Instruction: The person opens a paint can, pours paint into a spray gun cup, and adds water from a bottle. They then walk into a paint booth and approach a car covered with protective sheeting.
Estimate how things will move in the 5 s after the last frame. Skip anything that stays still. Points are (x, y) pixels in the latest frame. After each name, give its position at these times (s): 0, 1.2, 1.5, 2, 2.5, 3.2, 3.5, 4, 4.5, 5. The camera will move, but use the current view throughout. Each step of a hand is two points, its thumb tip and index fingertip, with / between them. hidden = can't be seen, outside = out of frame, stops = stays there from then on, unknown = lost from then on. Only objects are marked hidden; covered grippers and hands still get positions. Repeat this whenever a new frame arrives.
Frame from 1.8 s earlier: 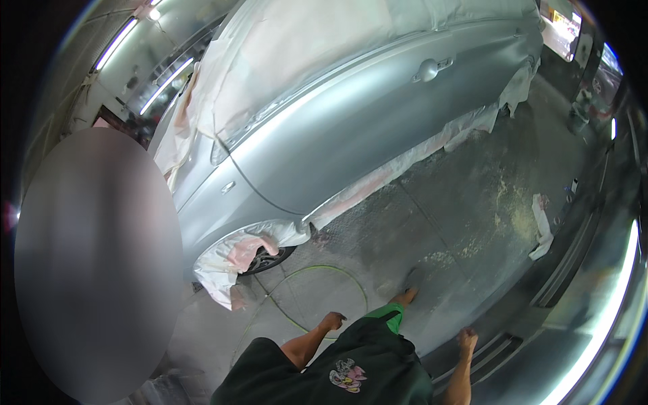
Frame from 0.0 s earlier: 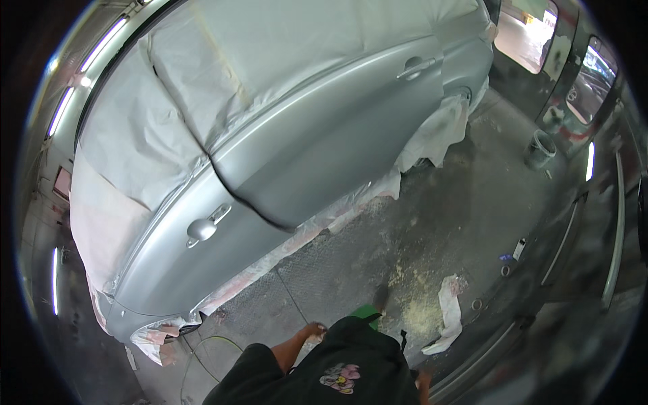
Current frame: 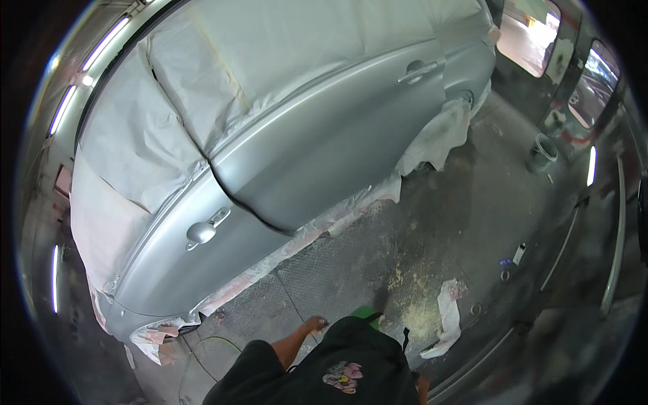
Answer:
left hand: (325, 326)/(324, 326) (431, 248)/(424, 250) (437, 238)/(433, 238) (478, 186)/(473, 186) (505, 193)/(501, 197) (524, 140)/(519, 146) (519, 132)/(516, 135) (534, 156)/(529, 160) (550, 144)/(545, 144) (542, 164)/(538, 169)
right hand: (415, 370)/(414, 369) (516, 257)/(515, 256) (524, 254)/(523, 258) (528, 258)/(524, 264) (558, 193)/(558, 197) (554, 177)/(555, 179) (552, 169)/(553, 171) (542, 121)/(541, 122) (527, 131)/(526, 133) (531, 138)/(528, 139)

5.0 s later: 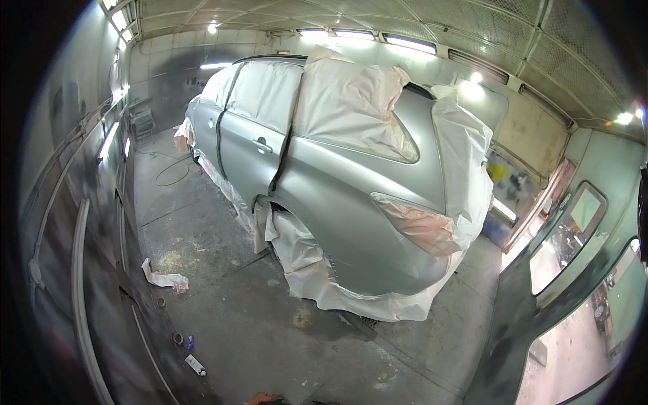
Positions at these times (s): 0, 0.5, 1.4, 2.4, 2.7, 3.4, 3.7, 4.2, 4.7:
left hand: (275, 393)/(276, 393) (256, 386)/(253, 384) (261, 404)/(258, 404) outside outside outside/(260, 403) outside outside/(250, 404) (251, 404)/(246, 403)
right hand: (337, 394)/(340, 395) (313, 387)/(317, 385) (331, 400)/(334, 398) outside outside outside outside (217, 400)/(205, 387) outside

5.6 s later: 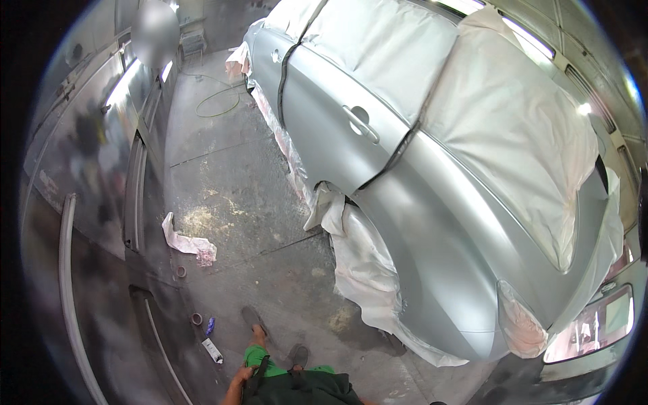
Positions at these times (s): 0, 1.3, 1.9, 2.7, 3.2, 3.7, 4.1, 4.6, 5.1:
left hand: (259, 368)/(247, 359) (179, 227)/(181, 232) (176, 168)/(178, 174) (170, 137)/(171, 142) (163, 127)/(161, 134) (166, 110)/(166, 115) (172, 93)/(175, 94) (181, 85)/(182, 88) (188, 72)/(188, 76)
right hand: (333, 357)/(336, 357) (258, 206)/(266, 210) (227, 159)/(235, 160) (214, 142)/(221, 147) (208, 103)/(213, 106) (205, 100)/(211, 103) (199, 102)/(202, 107) (217, 72)/(220, 75) (203, 73)/(206, 75)

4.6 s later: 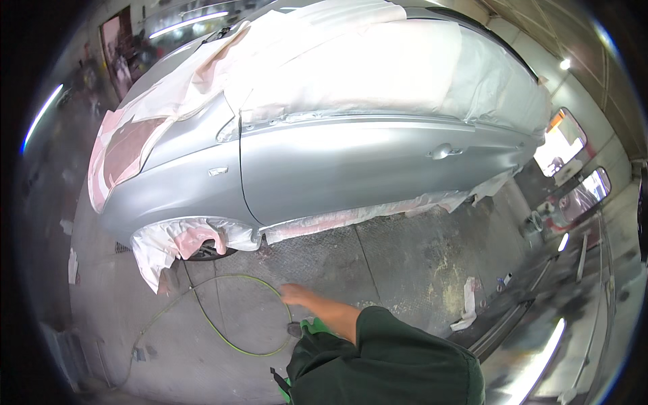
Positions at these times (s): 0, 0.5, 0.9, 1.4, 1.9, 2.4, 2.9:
left hand: (278, 387)/(274, 383) (210, 380)/(212, 377) (180, 399)/(182, 395) (157, 376)/(160, 374) (152, 395)/(159, 394) (133, 386)/(135, 383) (143, 395)/(148, 395)
right hand: (281, 299)/(281, 293) (254, 340)/(257, 332) (265, 352)/(276, 349) (134, 318)/(136, 309) (181, 343)/(189, 336) (141, 327)/(143, 320) (72, 345)/(71, 343)

